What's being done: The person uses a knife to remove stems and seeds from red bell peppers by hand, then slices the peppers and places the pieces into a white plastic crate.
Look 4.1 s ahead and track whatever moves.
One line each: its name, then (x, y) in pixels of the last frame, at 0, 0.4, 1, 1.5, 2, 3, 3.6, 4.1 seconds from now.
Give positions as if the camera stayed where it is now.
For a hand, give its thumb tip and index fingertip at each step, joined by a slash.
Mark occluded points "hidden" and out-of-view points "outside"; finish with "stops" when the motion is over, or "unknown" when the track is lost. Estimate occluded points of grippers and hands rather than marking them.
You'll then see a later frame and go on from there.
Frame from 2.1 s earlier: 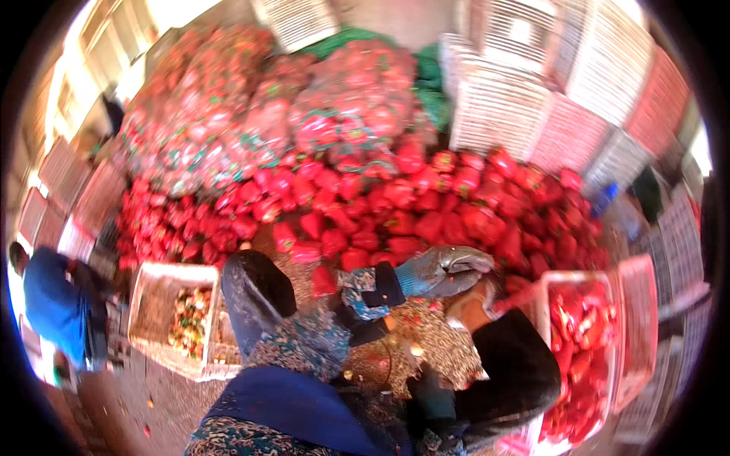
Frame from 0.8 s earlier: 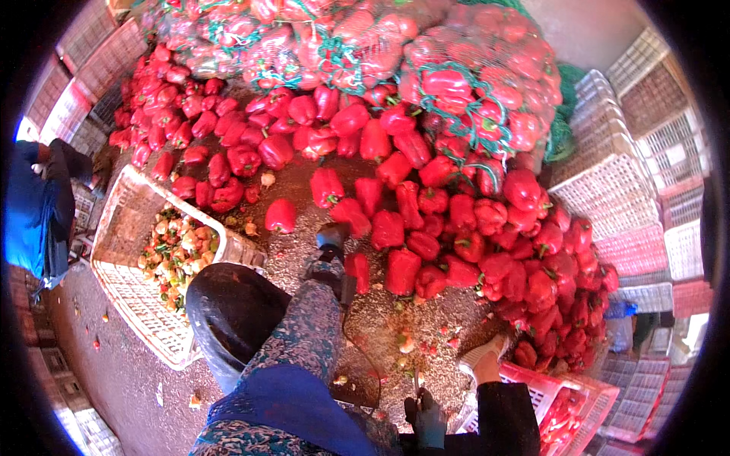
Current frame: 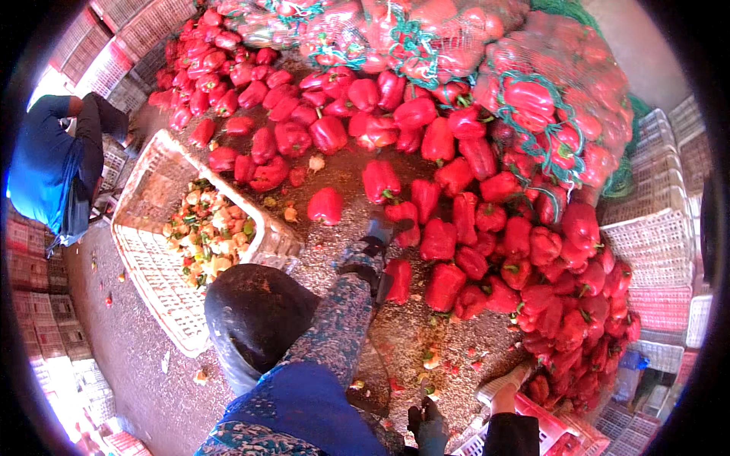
curved knife: (421, 397) (442, 386) (537, 384) (520, 412) (504, 389) (466, 391) (489, 399) (488, 410)
large red bell pepper: (401, 222) (428, 221) (552, 393) (536, 373) (528, 367) (514, 384) (485, 391) (467, 401)
left hand: (402, 221)/(382, 202) (433, 220)/(430, 206) (534, 404)/(569, 332) (510, 410)/(560, 328) (494, 399)/(552, 329) (526, 387)/(529, 369) (463, 421)/(504, 364) (443, 422)/(481, 376)
right hand: (413, 408)/(423, 402) (435, 397)/(439, 390) (507, 390)/(510, 375) (501, 438)/(527, 403) (486, 421)/(513, 385) (456, 404)/(489, 383) (451, 405)/(506, 387) (448, 414)/(485, 396)

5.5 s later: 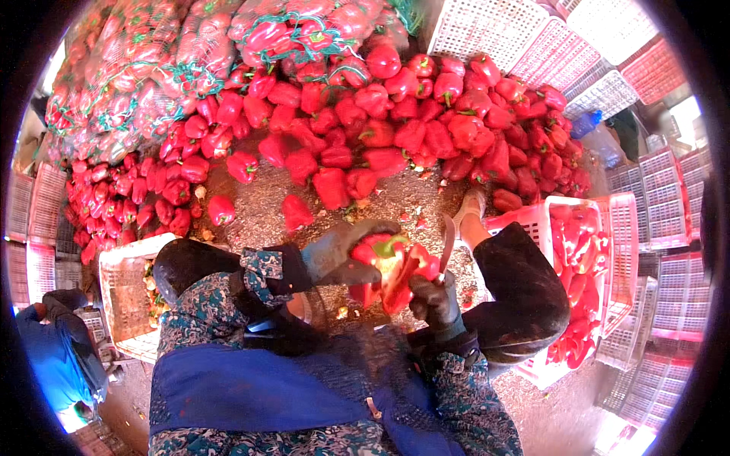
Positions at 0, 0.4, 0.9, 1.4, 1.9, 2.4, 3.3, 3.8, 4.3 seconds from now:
curved knife: (446, 249) (425, 248) (432, 239) (363, 264) (384, 248) (385, 263) (434, 202) (398, 235) (459, 219)
large red bell pepper: (392, 269) (389, 227) (399, 244) (357, 267) (363, 220) (361, 229) (342, 212) (366, 234) (343, 230)
left hand: (380, 282)/(395, 229) (381, 248)/(372, 190) (387, 277)/(390, 221) (358, 240)/(381, 258) (347, 198)/(336, 173) (337, 197)/(366, 202) (323, 187)/(349, 179) (365, 253)/(362, 197) (327, 217)/(357, 199)
right hand: (413, 285)/(410, 273) (397, 257)/(387, 247) (392, 270)/(384, 260) (353, 297)/(355, 295) (350, 272)/(363, 255) (360, 271)/(374, 249) (363, 244)/(377, 219) (374, 258)/(391, 222) (421, 248)/(431, 229)

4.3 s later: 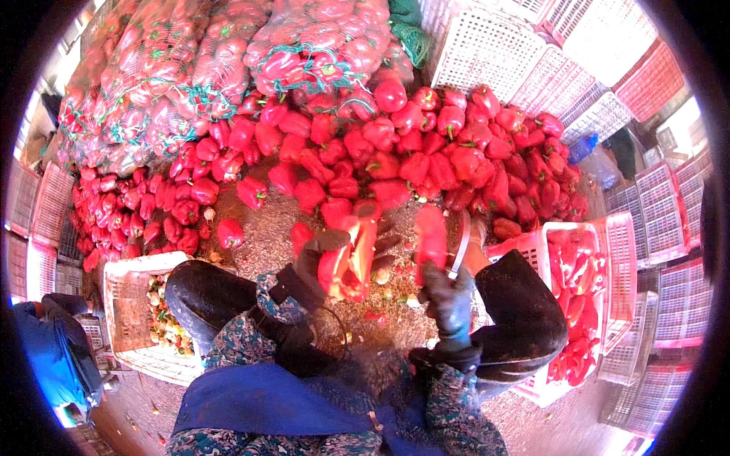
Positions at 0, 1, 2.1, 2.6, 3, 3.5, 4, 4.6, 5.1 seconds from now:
curved knife: (462, 244) (385, 276) (430, 252) (578, 347) (561, 300) (583, 318) (601, 336) (517, 318) (485, 290)
large red bell pepper: (354, 255) (376, 270) (394, 261) (536, 240) (563, 243) hidden hidden hidden hidden
red bell pepper: (301, 237) (301, 237) (301, 237) (301, 237) (301, 237) (301, 237) (301, 237) (301, 237) (328, 241)
left hand: (339, 242)/(366, 225) (368, 252)/(394, 260) (383, 267)/(397, 250) (553, 240)/(552, 214) (564, 253)/(572, 226) (521, 225)/(529, 212) (360, 250)/(354, 245) (342, 231)/(327, 224) (333, 239)/(318, 236)
right hand: (426, 272)/(435, 254) (388, 297)/(402, 265) (408, 267)/(434, 239) (557, 343)/(561, 328) (545, 310)/(564, 310) (565, 325)/(581, 322) (574, 338)/(589, 317) (500, 325)/(515, 300) (483, 300)/(496, 272)

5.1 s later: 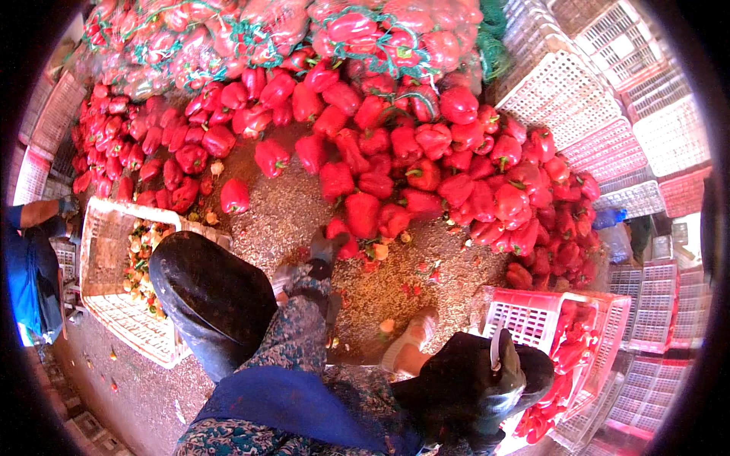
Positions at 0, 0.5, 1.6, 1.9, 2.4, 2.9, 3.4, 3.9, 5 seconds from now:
curved knife: (496, 345) (476, 271) (440, 295) (426, 279) (424, 296) (459, 316) (419, 293) (358, 272) (338, 302)
red bell pepper: (341, 238) (550, 306) (483, 301) (492, 310) (480, 347) (350, 271) (321, 252) (347, 259) (341, 261)
left hand: (342, 234)/(327, 224) (468, 266)/(481, 209) (426, 296)/(417, 209) (421, 303)/(429, 222) (418, 261)/(425, 226) (335, 226)/(330, 211) (324, 263)/(327, 252) (344, 263)/(329, 242) (334, 258)/(324, 246)
right hand: (492, 354)/(512, 330) (492, 280)/(455, 257) (443, 335)/(446, 295) (432, 320)/(435, 289) (421, 330)/(431, 292) (445, 318)/(453, 299) (409, 310)/(409, 305) (356, 281)/(343, 285) (333, 306)/(333, 306)

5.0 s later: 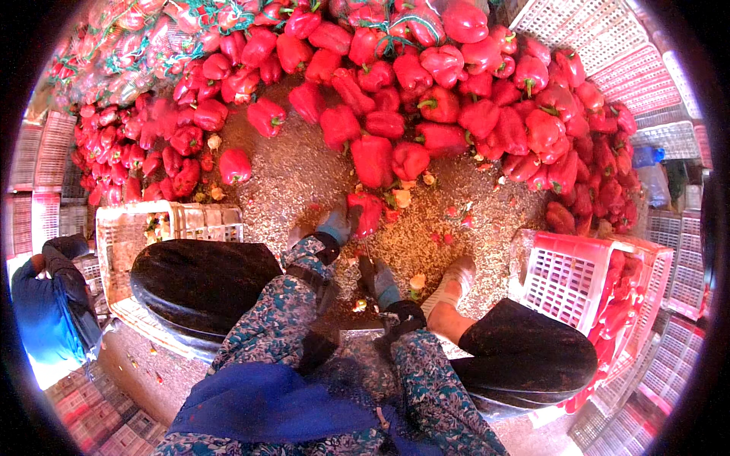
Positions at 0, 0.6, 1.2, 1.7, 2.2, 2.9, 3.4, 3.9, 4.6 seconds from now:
curved knife: (370, 255) (418, 237) (390, 221) (421, 222) (440, 197) (414, 223) (416, 216) (474, 215) (471, 192)
red bell pepper: (364, 213) (374, 225) (376, 227) (380, 233) (427, 222) (423, 241) (405, 213) (391, 207) (405, 201)
left hand: (359, 209)/(348, 198) (377, 224)/(364, 203) (380, 233)/(367, 215) (360, 229)/(353, 211) (410, 239)/(415, 199) (403, 223)/(425, 230) (392, 205)/(396, 186) (369, 205)/(388, 183) (399, 211)/(400, 156)
right hand: (364, 261)/(364, 261) (399, 248)/(407, 242) (383, 238)/(398, 229) (411, 229)/(425, 230) (437, 214)/(424, 220) (395, 253)/(403, 255) (396, 245)/(415, 230) (444, 242)/(449, 223) (434, 233)/(457, 201)

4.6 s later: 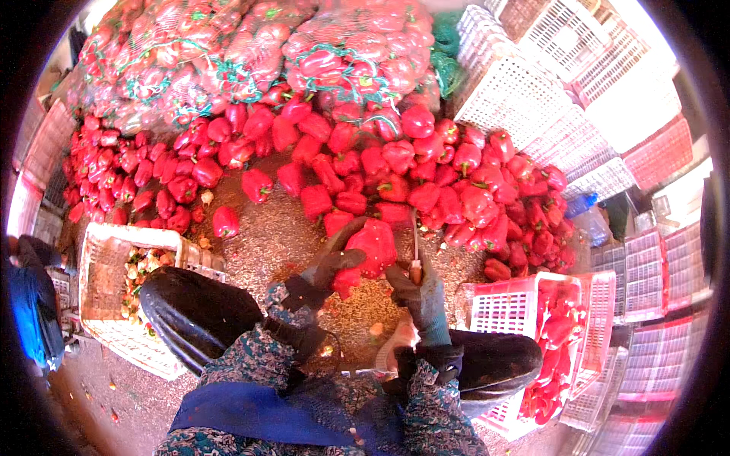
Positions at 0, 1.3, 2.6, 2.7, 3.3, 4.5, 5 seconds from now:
curved knife: (415, 243) (475, 279) (460, 254) (460, 257) (490, 257) (554, 318) (391, 254)
red bell pepper: (367, 252) (364, 293) (437, 254) (442, 253) (466, 253) hidden hidden
left hand: (364, 256)/(363, 221) (356, 301)/(387, 260) (330, 161)/(350, 135) (318, 151)/(332, 123) (459, 239)/(455, 256) (286, 183)/(289, 180) (333, 230)/(318, 213)
right hand: (390, 272)/(406, 251) (456, 287)/(461, 270) (433, 269)/(435, 266) (441, 270)/(439, 268) (471, 272)/(484, 263) (534, 312)/(532, 299) (386, 265)/(373, 271)

